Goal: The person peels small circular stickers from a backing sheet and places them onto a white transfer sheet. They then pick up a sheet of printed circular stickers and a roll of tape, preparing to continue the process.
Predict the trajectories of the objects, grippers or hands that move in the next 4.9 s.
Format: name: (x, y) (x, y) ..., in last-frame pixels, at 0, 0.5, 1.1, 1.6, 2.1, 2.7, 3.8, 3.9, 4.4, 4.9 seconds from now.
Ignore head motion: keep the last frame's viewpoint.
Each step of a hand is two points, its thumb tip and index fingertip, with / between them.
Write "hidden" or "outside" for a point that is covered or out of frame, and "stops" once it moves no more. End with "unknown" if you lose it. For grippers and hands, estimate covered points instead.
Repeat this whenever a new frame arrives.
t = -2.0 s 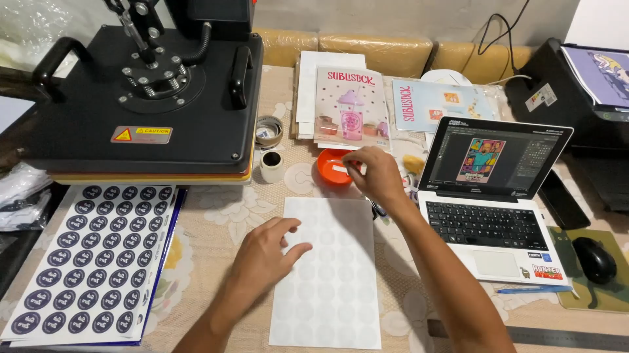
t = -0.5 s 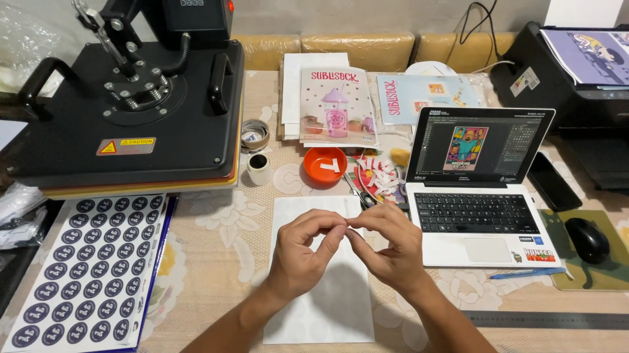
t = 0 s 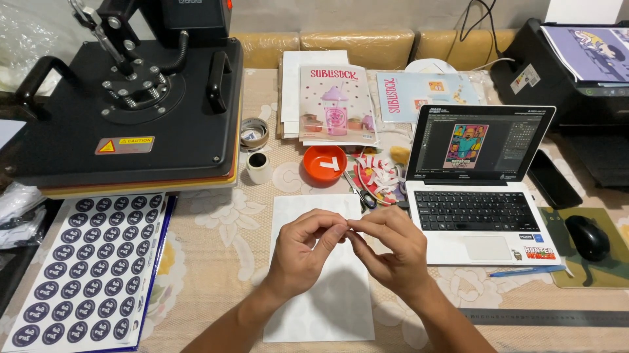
small white tape strip: (349, 227) (349, 231) (350, 226) (407, 254) (364, 278) (387, 253) (368, 208) (367, 207) (379, 226) (376, 247)
left hand: (341, 228)/(348, 230) (340, 229)/(348, 230) (345, 229)/(345, 232) (365, 179)/(366, 177) (393, 164)/(391, 169) (385, 182)/(384, 185) (365, 216)/(367, 214) (363, 216)/(365, 214) (315, 209)/(314, 190) (322, 214)/(317, 195)
right hand: (349, 232)/(351, 222) (355, 232)/(349, 223) (356, 230)/(354, 226) (412, 256)/(407, 249) (379, 280)/(373, 277) (399, 255)/(392, 252) (370, 212)/(372, 209) (370, 212)/(370, 208) (378, 234)/(383, 223) (377, 257)/(378, 243)

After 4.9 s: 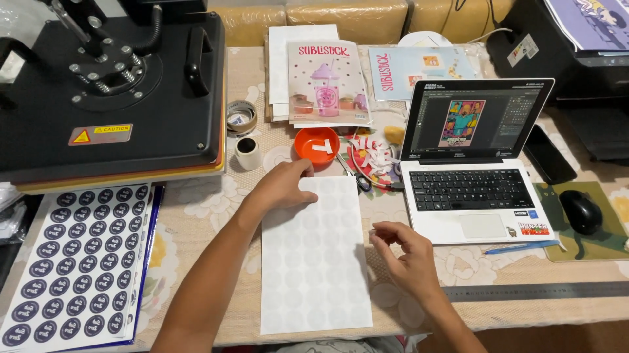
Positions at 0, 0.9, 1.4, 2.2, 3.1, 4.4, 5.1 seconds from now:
white sheet with faint circles: (314, 251) (314, 256) (314, 259) (317, 258) (320, 258) (308, 234) (317, 189)
small white tape strip: (371, 231) (332, 188) (331, 189) (331, 188) (337, 191) hidden hidden
left hand: (315, 200)/(310, 181) (320, 202)/(327, 173) (322, 203)/(329, 175) (326, 197)/(323, 173) (331, 199)/(325, 176) (297, 161)/(306, 147) (233, 151)/(232, 141)
right hand: (372, 241)/(373, 228) (334, 197)/(334, 185) (329, 195)/(333, 182) (337, 189)/(333, 188) (339, 200)/(336, 200) (364, 207)/(354, 175) (392, 229)/(390, 217)

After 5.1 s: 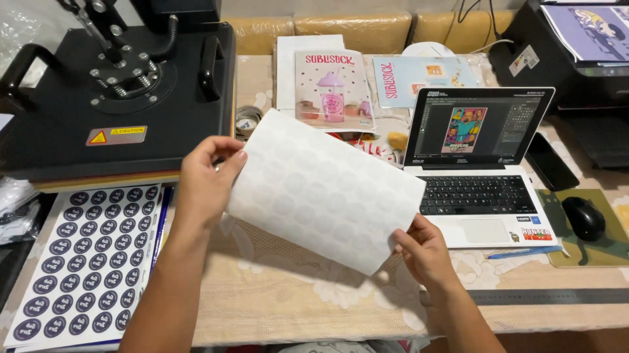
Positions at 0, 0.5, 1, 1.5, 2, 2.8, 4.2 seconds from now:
white sheet with faint circles: (322, 191) (328, 223) (329, 236) (332, 250) stops
left hand: (242, 154)/(241, 144) (252, 216)/(247, 205) (268, 232)/(259, 219) (282, 242)/(258, 241) (279, 248)/(265, 238) (281, 245)/(273, 230) (279, 242)/(261, 209)
right hand: (396, 233)/(393, 220) (404, 225)/(406, 202) (384, 251)/(384, 228) (374, 283)/(380, 251) (372, 247)/(375, 219) (373, 210)/(371, 196) (371, 217)/(361, 193)

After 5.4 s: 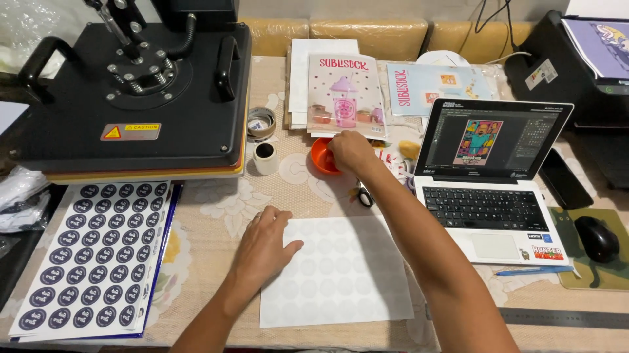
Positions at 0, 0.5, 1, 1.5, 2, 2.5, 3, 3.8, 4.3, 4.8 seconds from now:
small white tape strip: hidden hidden hidden (329, 182) (343, 211) (385, 244) (378, 269) (399, 240) (395, 244) (386, 200)
left hand: (297, 244)/(288, 217) (313, 239)/(308, 215) (319, 240)/(313, 218) (319, 190)/(326, 186) (338, 209)/(347, 211) (358, 175)/(360, 181) (384, 160)/(390, 161) (320, 256)/(326, 222) (337, 232)/(323, 225) (347, 230)/(355, 217)
right hand: (338, 158)/(336, 156) (334, 152)/(336, 149) (341, 161)/(337, 158) (339, 186)/(332, 188) (346, 218)/(345, 211) (394, 251)/(393, 247) (393, 276)/(388, 267) (416, 245)/(393, 246) (410, 247)/(393, 242) (390, 204)/(384, 198)

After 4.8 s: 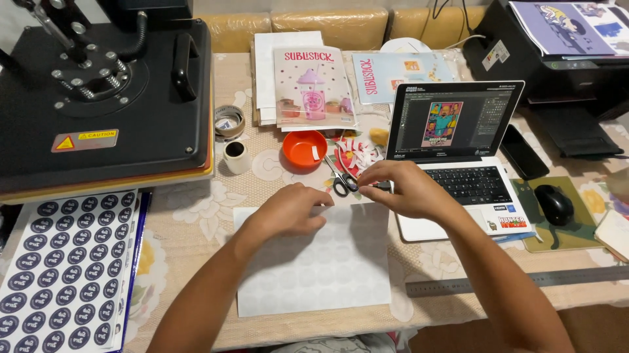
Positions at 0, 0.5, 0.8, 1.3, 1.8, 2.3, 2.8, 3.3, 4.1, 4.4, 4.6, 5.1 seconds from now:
white sheet with faint circles: (313, 258) (312, 257) (314, 257) (313, 256) (317, 255) (316, 255) (317, 255) (319, 253) (314, 245) (312, 245) (313, 245) (313, 257)
small white tape strip: (358, 188) (346, 200) (349, 200) (345, 201) (347, 201) (346, 202) (344, 201) (347, 201) hidden hidden hidden hidden
left hand: (323, 221)/(329, 208) (332, 216)/(330, 207) (336, 216)/(336, 206) (336, 215)/(338, 207) (347, 211)/(339, 208) (345, 211)/(339, 207) (343, 212)/(340, 206) (342, 215)/(341, 208) (270, 216)/(269, 186) (259, 234)/(261, 212) (260, 241)/(264, 219) (266, 248)/(252, 230)
right hand: (361, 191)/(356, 186) (350, 199)/(346, 204) (352, 196)/(347, 203) (352, 198)/(348, 204) (356, 194)/(352, 207) (352, 203)/(343, 203) (353, 210)/(344, 200) (354, 217)/(345, 200) (378, 225)/(377, 196) (376, 253)/(383, 213) (377, 260)/(393, 213) (358, 270)/(369, 229)

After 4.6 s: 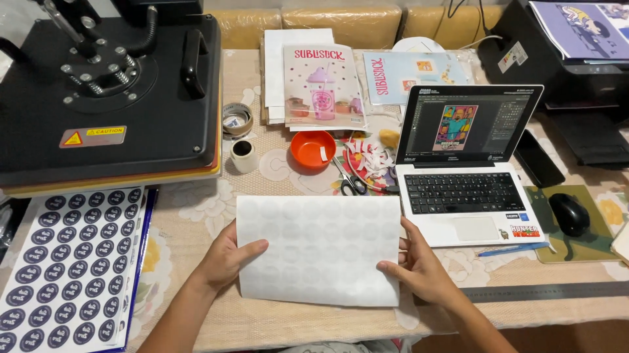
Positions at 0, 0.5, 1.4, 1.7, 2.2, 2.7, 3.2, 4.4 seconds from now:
white sheet with faint circles: (318, 249) (319, 262) stops
small white tape strip: (323, 153) (323, 153) (323, 153) (325, 165) (327, 192) (331, 228) (327, 229) (331, 237)
left hand: (265, 244)/(269, 220) (271, 250)/(257, 231) (276, 259)/(243, 220) (276, 259)/(246, 221) (297, 242)/(283, 213) (331, 242)/(329, 237) (322, 237)/(327, 233) (325, 239)/(328, 239)
right hand: (383, 265)/(400, 218) (363, 276)/(376, 234) (333, 152)/(333, 155) (332, 147)/(320, 147) (310, 160)/(307, 152) (330, 241)/(336, 230) (335, 241)/(331, 234) (335, 244)/(335, 242)

